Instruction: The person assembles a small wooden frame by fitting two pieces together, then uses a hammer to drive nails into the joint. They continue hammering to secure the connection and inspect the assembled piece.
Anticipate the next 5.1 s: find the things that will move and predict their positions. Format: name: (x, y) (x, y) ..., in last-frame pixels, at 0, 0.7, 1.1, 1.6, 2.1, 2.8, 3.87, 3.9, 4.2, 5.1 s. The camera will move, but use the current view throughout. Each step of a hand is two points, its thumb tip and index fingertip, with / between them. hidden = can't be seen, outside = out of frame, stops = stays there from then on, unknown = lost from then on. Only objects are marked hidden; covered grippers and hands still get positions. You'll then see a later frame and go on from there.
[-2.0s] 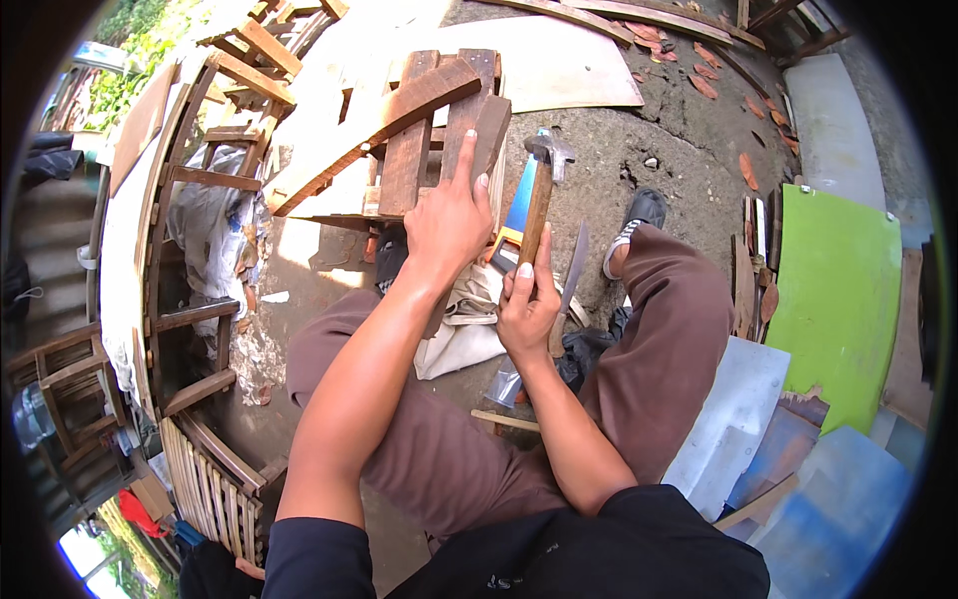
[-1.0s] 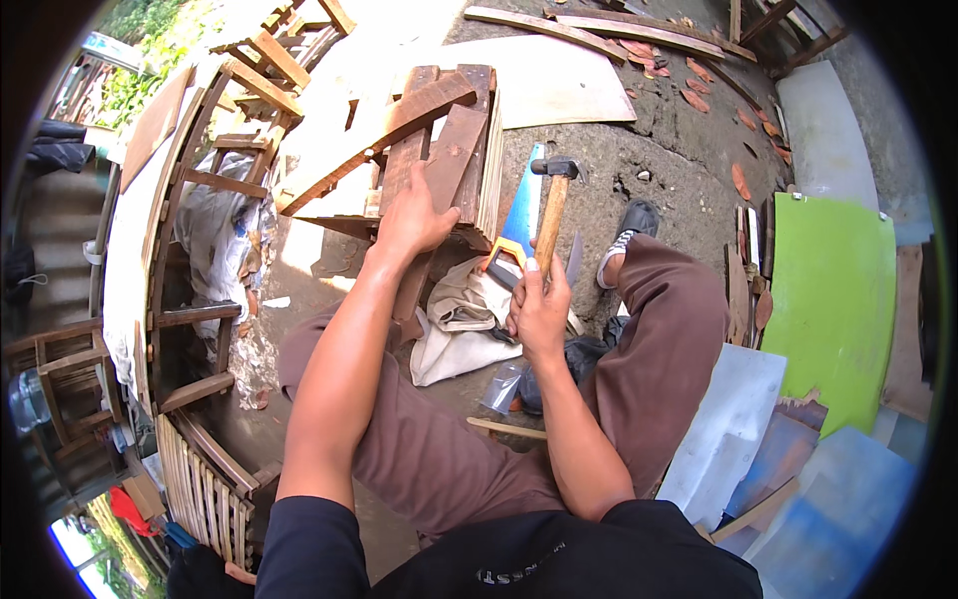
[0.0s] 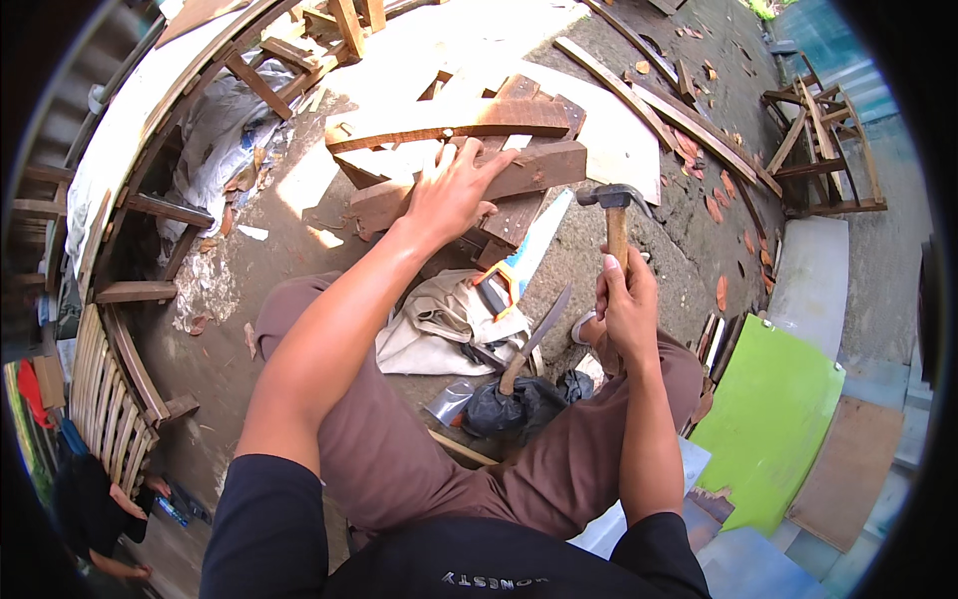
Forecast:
claw hammer with wooden handle: (617, 258) (561, 254) (562, 254) (561, 249) (589, 235) (571, 237) (575, 232) stops
short straight brown wooden plank: (469, 186) (475, 194) (477, 197) (477, 198) (477, 199) (478, 204) (479, 209) (479, 210) (479, 206) (479, 202)
left hand: (484, 210)/(513, 155) (520, 193)/(534, 162) (520, 194)/(534, 165) (521, 190)/(532, 162) (521, 189)/(530, 160) (521, 192)/(532, 162) (522, 197)/(531, 167) (522, 197)/(531, 168) (522, 195)/(532, 165) (520, 190)/(526, 159)
right hand: (610, 259)/(601, 253) (556, 254)/(572, 212) (556, 256)/(571, 214) (553, 250)/(571, 206) (581, 237)/(609, 210) (555, 230)/(558, 224) (561, 222)/(562, 226) (564, 222)/(564, 224) stops

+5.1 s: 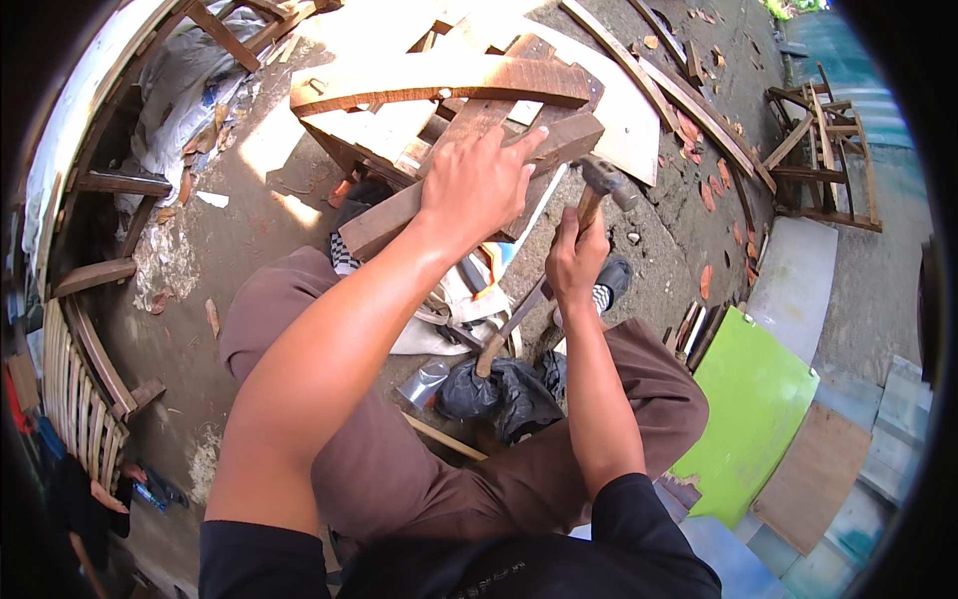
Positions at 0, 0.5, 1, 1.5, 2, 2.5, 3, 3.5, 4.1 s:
claw hammer with wooden handle: (584, 222) (589, 221) (577, 229) (599, 256) (631, 300) (657, 323) (644, 320) (634, 311) (633, 310)
short straight brown wooden plank: (473, 180) (473, 180) (474, 178) (472, 176) (466, 158) (484, 186) (481, 186) (481, 177) (492, 188)
left hand: (524, 170)/(534, 135) (524, 170)/(534, 133) (525, 170)/(535, 133) (526, 169)/(538, 133) (505, 177)/(523, 116) (515, 199)/(511, 138) (522, 195)/(507, 131) (530, 153)/(474, 112) (531, 170)/(491, 106)
right hand: (565, 212)/(566, 203) (563, 199)/(565, 196) (566, 204)/(564, 208) (587, 239)/(585, 246) (626, 269)/(620, 278) (667, 288)/(655, 268) (649, 288)/(638, 262) (643, 274)/(628, 249) (640, 276)/(625, 249)

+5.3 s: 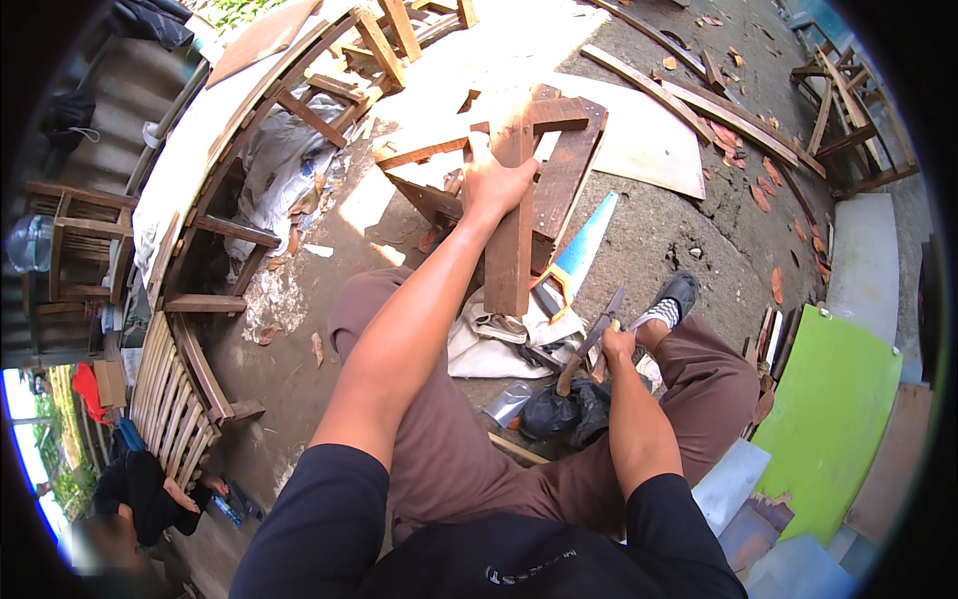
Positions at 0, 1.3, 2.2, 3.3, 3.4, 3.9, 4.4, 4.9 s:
claw hammer with wooden handle: (606, 352) (618, 251) (596, 251) (621, 331) (618, 331) (600, 326) (593, 291) (588, 292)
short straight brown wooden plank: (510, 202) (515, 181) (448, 158) (488, 163) (487, 163) (518, 169) (517, 177) (520, 187)
left hand: (533, 162)/(489, 147) (450, 138)/(483, 130) (360, 124)/(405, 105) (454, 111)/(411, 140) (464, 111)/(414, 134) (511, 129)/(469, 119) (524, 148)/(516, 119) (519, 148)/(527, 140)
right hand: (608, 329)/(616, 336) (593, 220)/(608, 212) (569, 238)/(573, 188) (622, 306)/(634, 287) (614, 309)/(630, 290) (596, 302)/(603, 297) (614, 261)/(592, 267) (605, 262)/(588, 278)

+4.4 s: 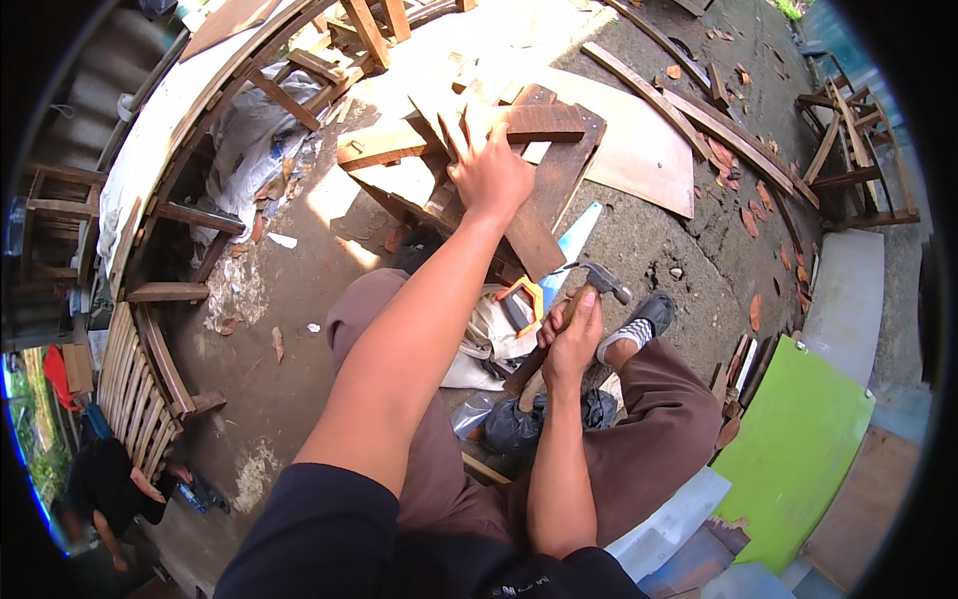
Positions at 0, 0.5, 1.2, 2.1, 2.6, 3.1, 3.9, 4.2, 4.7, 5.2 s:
claw hammer with wooden handle: (566, 322) (561, 324) (572, 328) (583, 355) (553, 307) (576, 343) (603, 299) (603, 293) (608, 284) (595, 281)
short straight brown wooden plank: (495, 187) (497, 200) (500, 201) (509, 200) (488, 212) (450, 218) (456, 234) (455, 238) stops
left hand: (507, 156)/(502, 122) (502, 156)/(512, 147) (499, 154)/(510, 146) (514, 152)/(516, 150) (514, 243)/(496, 160) (514, 239)/(474, 199) (508, 257)/(487, 213) (507, 260)/(484, 217) stops
right hand: (592, 293)/(568, 296) (582, 294)/(562, 307) (586, 287)/(573, 308) (576, 307)/(582, 299) (535, 269)/(557, 257) (591, 303)/(596, 290) (599, 265)/(605, 245) (595, 269)/(604, 247) (599, 258)/(604, 235) (603, 263)/(610, 244)

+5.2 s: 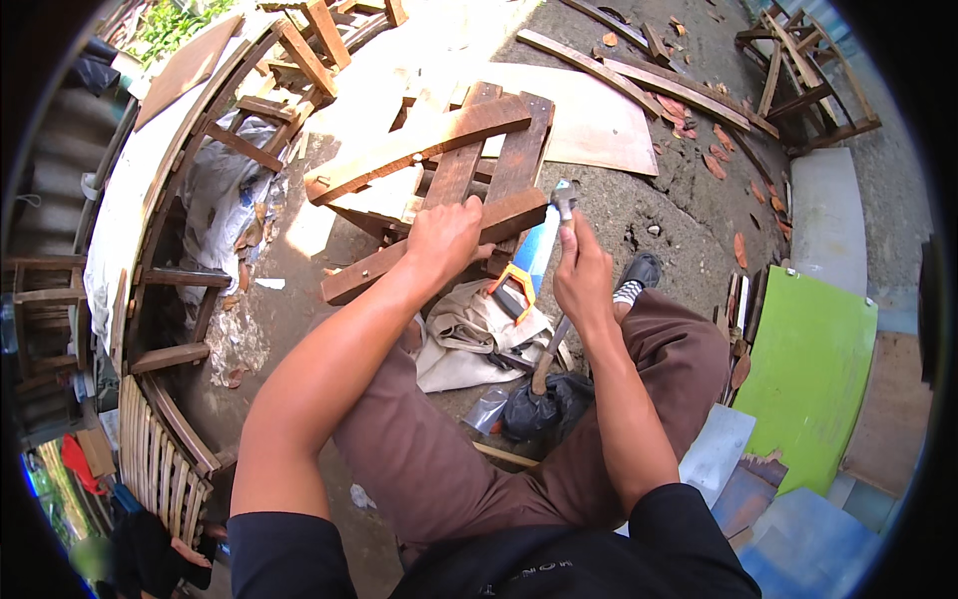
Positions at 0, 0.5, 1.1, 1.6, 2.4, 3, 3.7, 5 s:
claw hammer with wooden handle: (575, 252) (580, 255) (602, 257) (605, 270) (601, 290) (590, 283) (620, 260) (637, 279)
short straight brown wooden plank: (437, 246) (438, 248) (440, 251) (438, 245) (446, 222) (450, 215) (454, 217) (462, 217)
left hand: (489, 252)/(464, 220) (490, 249)/(467, 219) (484, 248)/(467, 223) (484, 249)/(463, 219) (504, 249)/(494, 201) (520, 234)/(496, 192) (531, 226)/(494, 190) (542, 228)/(503, 197)
right hand: (578, 233)/(581, 214) (576, 215)/(576, 199) (590, 208)/(587, 203) (595, 228)/(591, 229) (600, 244)/(594, 239) (585, 253)/(584, 237) (610, 240)/(611, 227) (622, 250)/(618, 238)

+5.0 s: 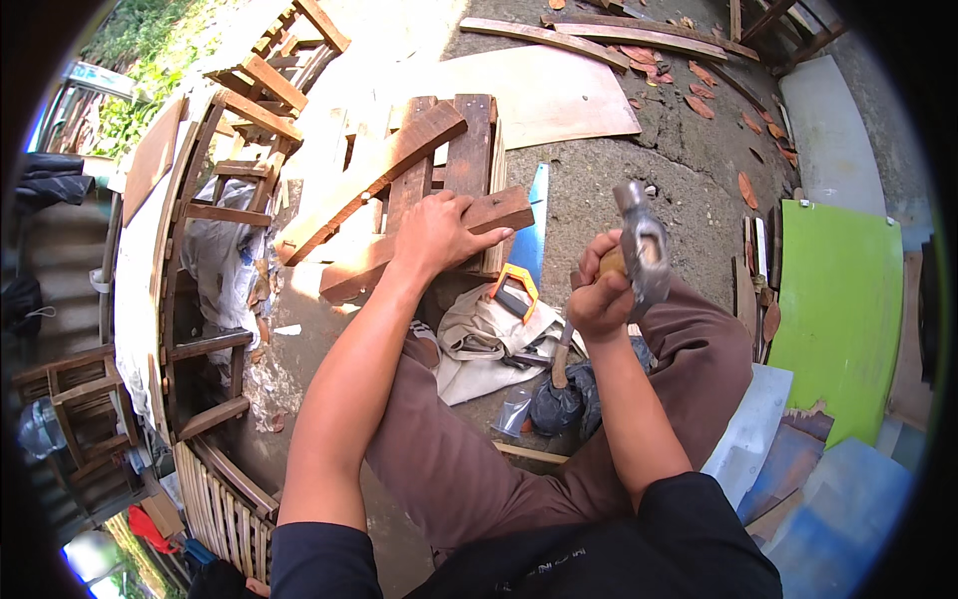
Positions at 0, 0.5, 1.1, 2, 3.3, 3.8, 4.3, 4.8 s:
claw hammer with wooden handle: (614, 270) (570, 254) (664, 264) (624, 359) (573, 371) (577, 361) (626, 383) (651, 384)
short straight brown wooden plank: (428, 243) (429, 246) (448, 235) (506, 334) (524, 336) (520, 336) (547, 344) (581, 326)
left hand: (509, 234)/(466, 209) (509, 227)/(464, 209) (521, 242)/(480, 192) (517, 347)/(495, 316) (540, 340)/(527, 311) (535, 340)/(521, 311) (568, 355)/(554, 322) (590, 342)/(599, 311)
right hand: (590, 243)/(586, 229) (565, 233)/(568, 222) (687, 209)/(662, 203) (623, 326)/(619, 300) (565, 380)/(561, 341) (573, 369)/(571, 334) (633, 370)/(630, 334) (655, 375)/(655, 344)

